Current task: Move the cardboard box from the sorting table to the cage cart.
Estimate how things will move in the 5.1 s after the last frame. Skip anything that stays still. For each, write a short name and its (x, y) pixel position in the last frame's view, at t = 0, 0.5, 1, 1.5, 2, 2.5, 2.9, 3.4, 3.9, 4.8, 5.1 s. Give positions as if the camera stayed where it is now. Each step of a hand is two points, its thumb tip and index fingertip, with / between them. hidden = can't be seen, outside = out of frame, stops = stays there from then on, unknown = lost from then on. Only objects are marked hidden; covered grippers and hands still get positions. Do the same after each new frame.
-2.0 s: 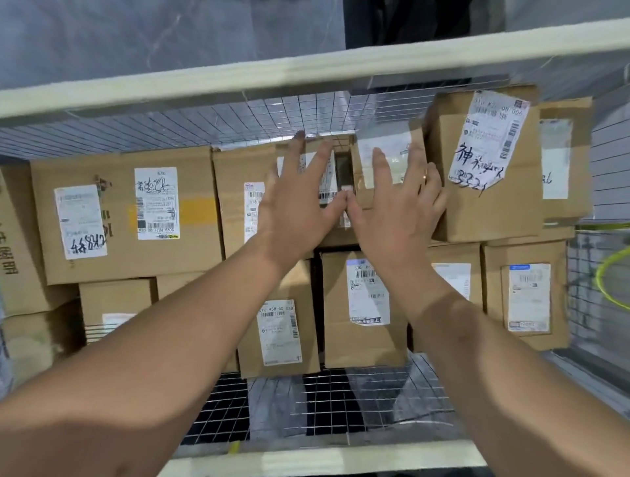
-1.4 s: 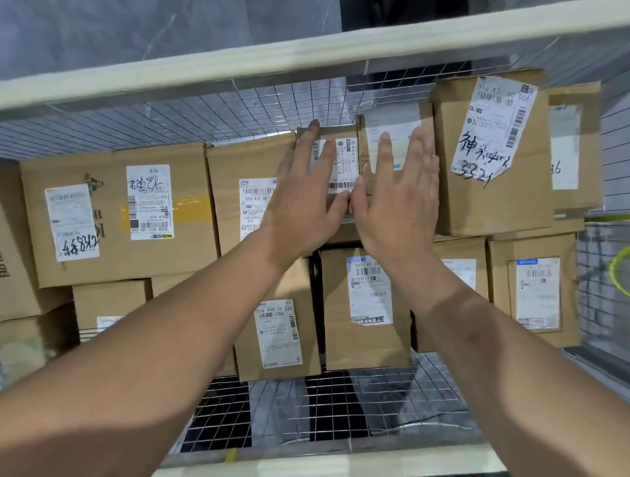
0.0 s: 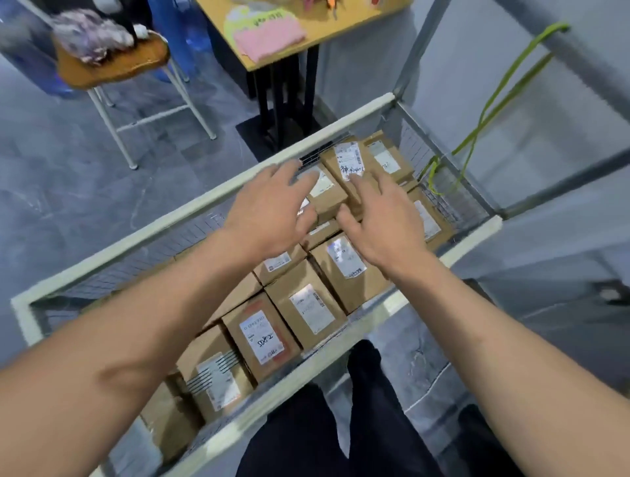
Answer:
left hand: (314, 203)/(315, 168) outside outside outside outside outside outside outside outside outside outside
right hand: (342, 203)/(355, 172) outside outside outside outside outside outside outside outside outside outside

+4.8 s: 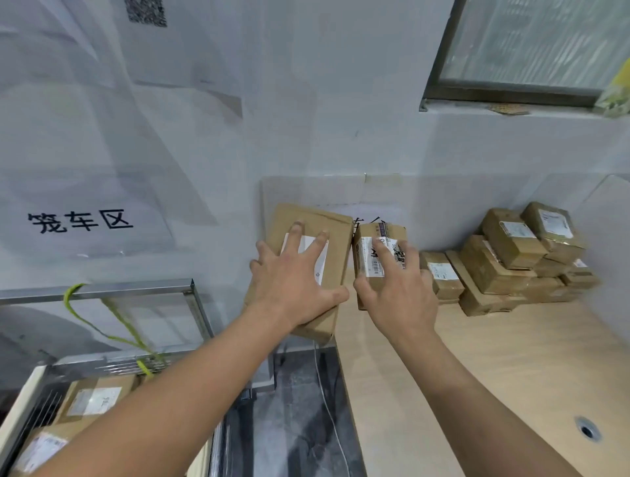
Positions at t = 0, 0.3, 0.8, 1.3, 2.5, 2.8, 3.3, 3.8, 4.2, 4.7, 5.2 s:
large box with white and yellow label: (300, 268) (258, 314) outside outside outside outside outside outside outside outside outside
small narrow box with handwritten label: (381, 258) (340, 282) (177, 358) outside outside outside outside outside outside outside outside
left hand: (348, 288)/(325, 227) (316, 328)/(274, 264) (141, 450)/(62, 388) outside outside outside outside outside outside outside outside
right hand: (361, 275)/(378, 240) (320, 308)/(333, 263) (152, 406)/(161, 340) outside outside outside outside outside outside outside outside

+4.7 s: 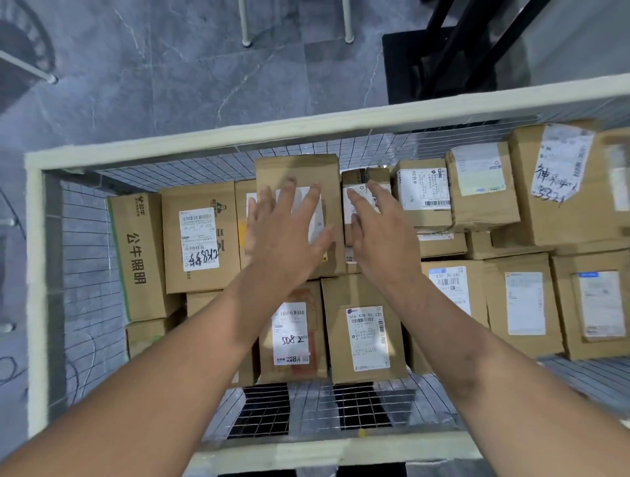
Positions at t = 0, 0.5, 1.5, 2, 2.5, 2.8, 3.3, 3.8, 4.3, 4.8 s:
left hand: (329, 223)/(315, 180) (329, 255)/(346, 187) unknown
right hand: (358, 220)/(355, 192) (378, 247)/(403, 197) unknown

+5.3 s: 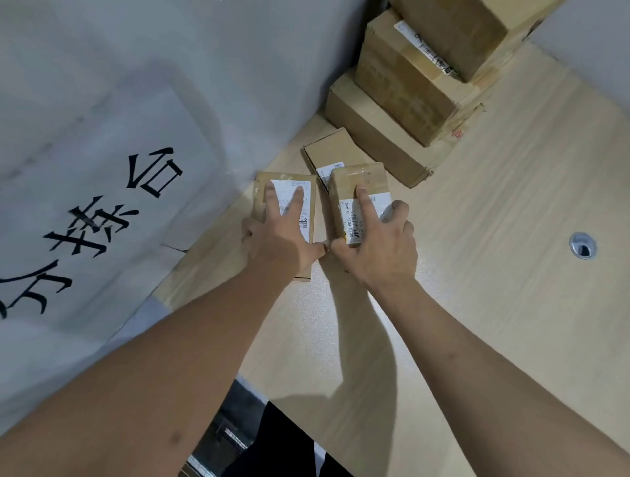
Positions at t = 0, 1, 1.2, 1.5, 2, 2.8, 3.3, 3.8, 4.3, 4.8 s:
flat box with blue-marked label: (285, 221) outside outside outside hidden hidden hidden hidden outside outside
small taped box with white label: (361, 205) (317, 393) outside outside hidden hidden hidden hidden outside outside
left hand: (329, 243)/(299, 187) (265, 455)/(177, 382) outside outside unknown
right hand: (334, 237)/(366, 187) (284, 422)/(290, 335) outside/(211, 444) outside unknown

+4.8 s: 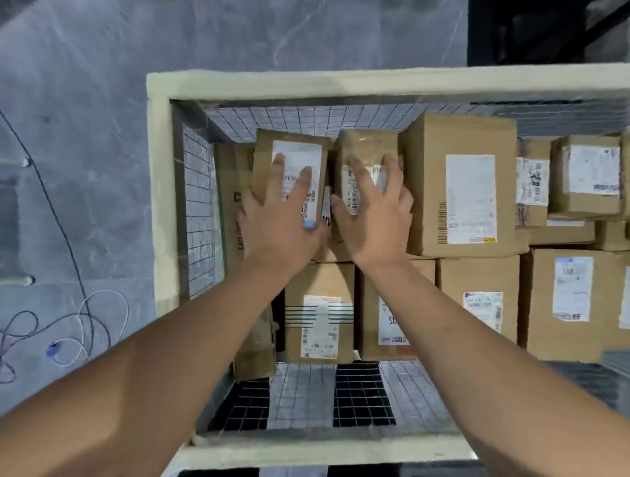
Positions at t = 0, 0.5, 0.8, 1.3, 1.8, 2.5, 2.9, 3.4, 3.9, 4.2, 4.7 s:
flat box with blue-marked label: (289, 189) (324, 195) (321, 190) (321, 190) hidden hidden hidden hidden hidden hidden hidden
small taped box with white label: (366, 184) (385, 187) (390, 187) (390, 187) hidden hidden hidden hidden hidden hidden hidden
left hand: (326, 220)/(305, 165) (327, 218)/(322, 180) (326, 218)/(323, 176) (335, 216)/(343, 173) unknown
right hand: (336, 196)/(352, 156) (355, 203)/(368, 167) (352, 200)/(367, 165) (350, 214)/(372, 175) unknown

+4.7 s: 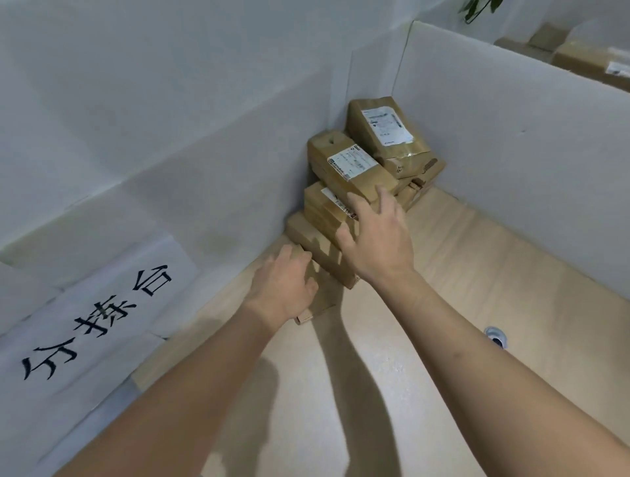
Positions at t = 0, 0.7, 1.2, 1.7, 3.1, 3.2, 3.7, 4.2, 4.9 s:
small thin box with little sticker: (317, 295) (295, 275) (278, 281) (262, 257) hidden hidden hidden hidden outside
long box with a hole: (351, 168) (349, 170) (355, 174) (349, 192) hidden hidden hidden outside outside
left hand: (312, 278)/(307, 264) (320, 299)/(320, 287) (296, 304)/(291, 267) (290, 282)/(279, 242) unknown
right hand: (346, 223)/(354, 193) (346, 198)/(364, 176) (341, 195)/(367, 169) (336, 222)/(347, 186) unknown

